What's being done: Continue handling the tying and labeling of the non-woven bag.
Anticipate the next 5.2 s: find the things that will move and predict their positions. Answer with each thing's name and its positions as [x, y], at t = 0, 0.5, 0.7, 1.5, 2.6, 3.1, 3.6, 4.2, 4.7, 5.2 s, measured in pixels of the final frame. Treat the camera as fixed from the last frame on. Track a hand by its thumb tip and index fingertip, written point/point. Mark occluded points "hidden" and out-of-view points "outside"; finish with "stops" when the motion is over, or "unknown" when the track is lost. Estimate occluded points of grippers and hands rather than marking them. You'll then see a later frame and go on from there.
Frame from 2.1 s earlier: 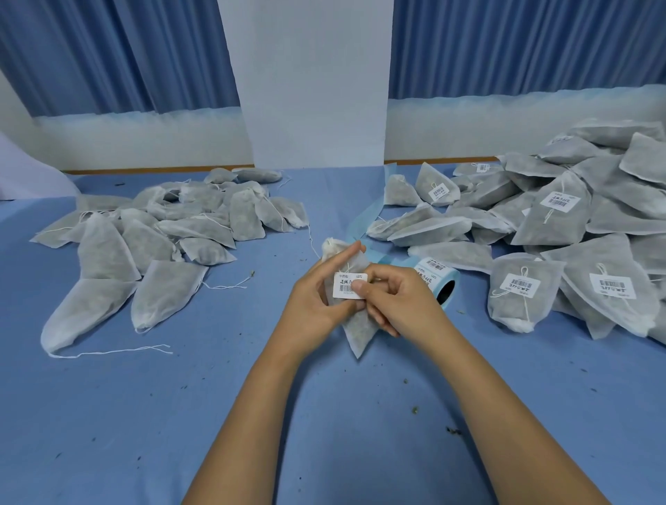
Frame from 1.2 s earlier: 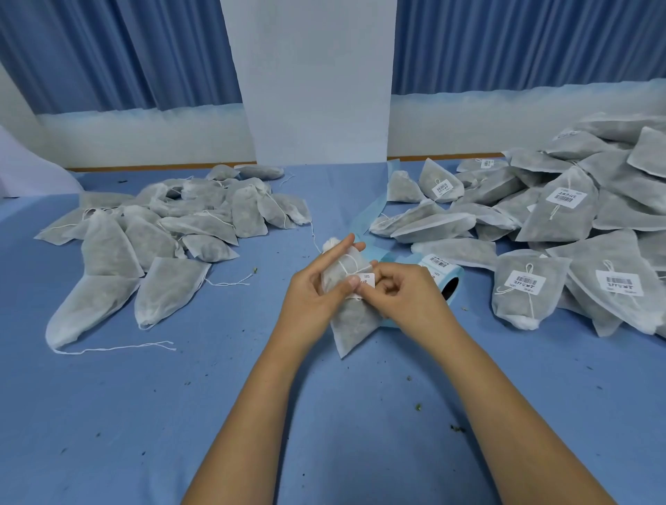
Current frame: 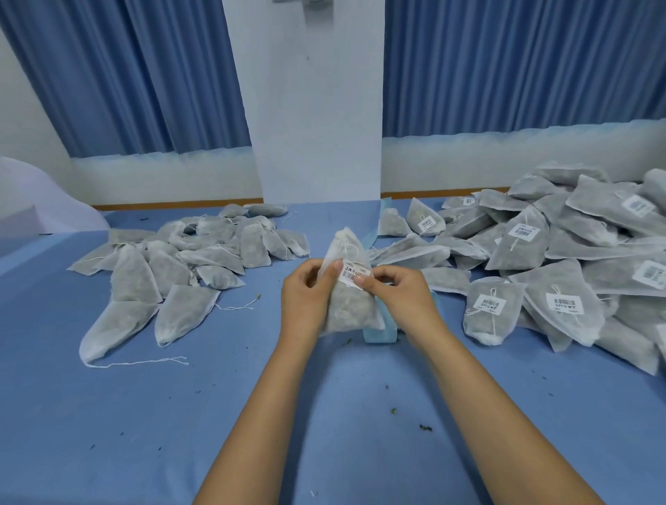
white non-woven drawstring bag: [349, 286] [386, 276] [416, 230] [398, 226] stops
white non-woven drawstring bag: [184, 311] [184, 311] [184, 311] [184, 311] [321, 299] [334, 298] [322, 317] [316, 331] [321, 329] [324, 333]
white barcode sticker: [354, 274] [387, 257] [418, 216] hidden hidden hidden hidden hidden hidden hidden
left hand: [338, 262]/[341, 271] [371, 243]/[373, 266] [399, 231]/[378, 229] [303, 309]/[293, 296] [311, 273]/[328, 268] [339, 287]/[345, 272] [327, 282]/[328, 279] [329, 277]/[340, 278] [346, 300]/[350, 298] [339, 288]/[343, 296]
right hand: [354, 278]/[356, 281] [408, 295]/[405, 291] [430, 252]/[428, 253] [318, 327]/[310, 332] [323, 293]/[326, 282] [347, 286]/[356, 292] [352, 282]/[349, 291] [364, 278]/[361, 284] [353, 285]/[351, 293] [346, 292]/[345, 299]

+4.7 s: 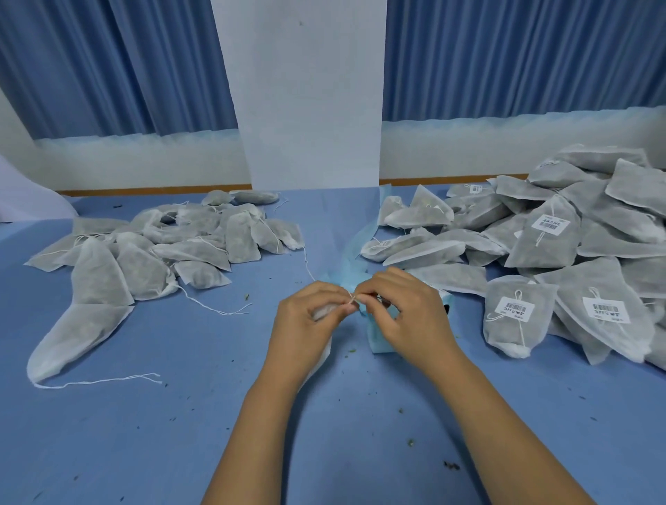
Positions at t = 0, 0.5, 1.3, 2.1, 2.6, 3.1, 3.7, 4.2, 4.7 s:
white non-woven drawstring bag: [323, 344] [326, 349] [324, 357] [329, 358] [325, 361] [321, 361] [330, 363] [323, 325] [308, 313]
barcode label roll with blue backing strip: [443, 304] [443, 304] [443, 304] [443, 304] [443, 304] [443, 304] [443, 304] [443, 304] [414, 310]
left hand: [351, 306]/[357, 304] [344, 293]/[349, 303] [345, 294]/[354, 308] [354, 293]/[355, 293] [349, 293]/[356, 307] [346, 288]/[354, 301] [348, 314]/[340, 327] [300, 279]/[299, 295] [309, 285]/[268, 248]
right hand: [361, 289]/[358, 300] [352, 297]/[351, 306] [347, 290]/[355, 294] [358, 294]/[357, 302] [358, 291]/[365, 295] [367, 286]/[368, 293] [401, 259]/[401, 264] [331, 321]/[334, 323] [388, 287]/[426, 313]

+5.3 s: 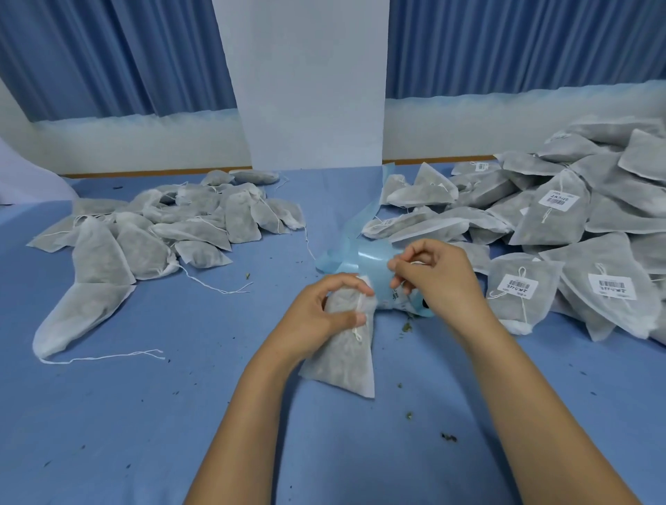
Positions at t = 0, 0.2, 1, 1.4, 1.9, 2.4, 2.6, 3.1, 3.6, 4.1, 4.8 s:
white non-woven drawstring bag: [346, 344] [349, 342] [337, 333] [343, 335] [330, 306] [337, 309] [338, 311] [337, 311] [339, 314] [340, 320] [337, 324]
barcode label roll with blue backing strip: [412, 295] [412, 291] [463, 266] [462, 266] [456, 273] stops
white barcode sticker: hidden hidden hidden hidden [357, 273] [362, 271] [367, 265] [361, 274] [355, 278] [350, 277] [348, 284]
left hand: [368, 316]/[371, 291] [368, 314]/[378, 291] [342, 307]/[346, 303] [351, 313]/[364, 256] [331, 280]/[310, 272] [326, 283]/[332, 283] [322, 289]/[340, 277] [320, 284]/[342, 277] [323, 291]/[337, 280] [356, 295]/[353, 282] [341, 279]/[347, 277]
right hand: [390, 262]/[399, 264] [388, 255]/[390, 256] [386, 285]/[382, 253] [380, 264]/[366, 245] [367, 277]/[363, 271] [376, 273]/[371, 272] [379, 270]/[374, 269] [374, 275]/[372, 279] [367, 279]/[368, 284] [358, 288]/[359, 282] [362, 288]/[361, 285]

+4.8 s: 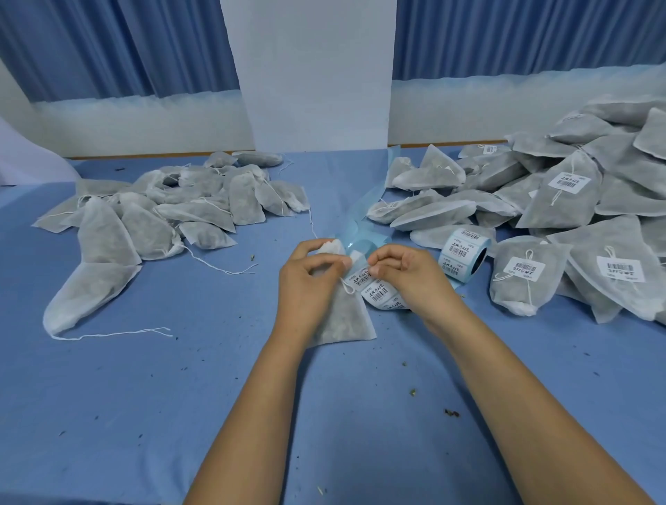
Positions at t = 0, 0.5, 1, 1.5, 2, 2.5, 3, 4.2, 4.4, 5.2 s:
white non-woven drawstring bag: [342, 304] [328, 280] [340, 282] [334, 281] [330, 284] [347, 286] [350, 289] [358, 280] [366, 279] [418, 244]
white barcode sticker: [354, 264] [341, 246] [358, 256] [383, 249] [360, 221] [382, 200] [343, 250] [350, 260] [354, 263] [410, 217]
left hand: [347, 260]/[353, 258] [327, 244]/[328, 234] [358, 264]/[353, 244] [328, 241]/[327, 233] [310, 255]/[307, 249] [317, 259]/[346, 236] [331, 259]/[337, 227] [354, 260]/[340, 216] [346, 245]/[339, 226] [426, 216]/[411, 252]
right hand: [368, 269]/[367, 266] [383, 234]/[383, 263] [367, 245]/[367, 268] [397, 246]/[402, 253] [364, 251]/[374, 235] [350, 264]/[372, 218] [356, 246]/[363, 255] [349, 256]/[363, 244] [361, 246]/[365, 249] [438, 281]/[433, 274]

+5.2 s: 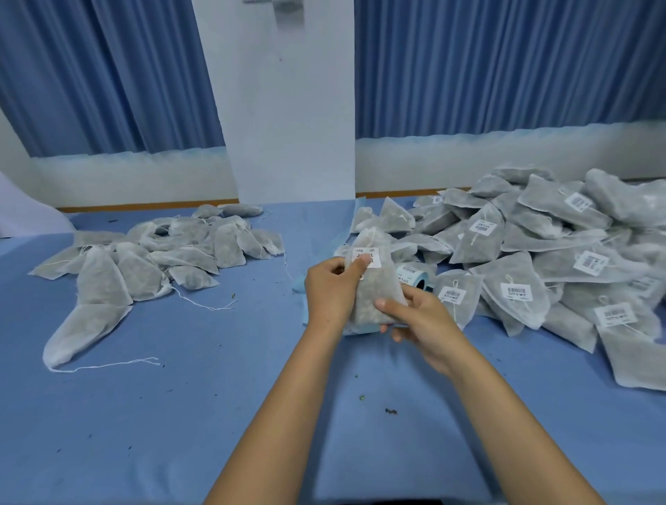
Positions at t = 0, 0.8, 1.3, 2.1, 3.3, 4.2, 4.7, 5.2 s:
white non-woven drawstring bag: [373, 279] [412, 210] stops
white non-woven drawstring bag: [193, 278] [193, 278] [193, 278] [197, 278] [268, 247] [291, 291] [297, 303] [302, 311]
white barcode sticker: [365, 257] [419, 204] stops
left hand: [365, 256]/[354, 283] [278, 273]/[296, 268] [206, 279]/[198, 273] [198, 287]/[206, 284] [277, 251]/[284, 255] [314, 282]/[314, 289] [308, 279]/[315, 274] [323, 289]/[324, 291]
right hand: [374, 304]/[372, 300] [277, 289]/[267, 286] [263, 315]/[254, 314] [256, 328]/[241, 326] [321, 281]/[311, 293] [351, 264]/[346, 264] [317, 288]/[316, 290] [330, 278]/[331, 280]

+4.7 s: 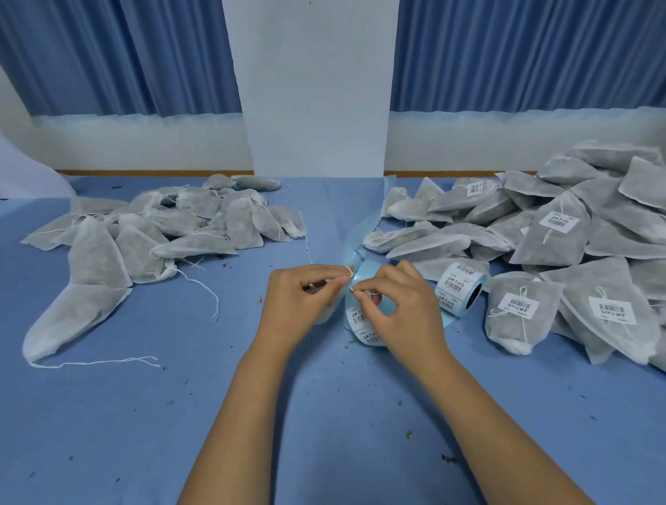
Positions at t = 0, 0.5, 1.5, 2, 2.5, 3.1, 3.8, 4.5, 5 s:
white non-woven drawstring bag: [328, 304] [334, 315] [341, 316] [339, 316] [321, 292] [324, 275] [322, 284] [312, 262] [337, 266]
left hand: [345, 277]/[354, 271] [364, 291]/[366, 295] [363, 275]/[362, 291] [356, 281]/[365, 290] [330, 287]/[335, 283] [286, 248]/[287, 260] [291, 240]/[280, 220] [327, 276]/[337, 271] [358, 286]/[360, 279]
right hand: [356, 289]/[354, 291] [373, 277]/[374, 280] [366, 277]/[371, 278] [376, 279]/[372, 286] [420, 256]/[410, 259] [363, 280]/[361, 285] [347, 293]/[347, 297] [380, 333]/[381, 335] [370, 310]/[367, 315]

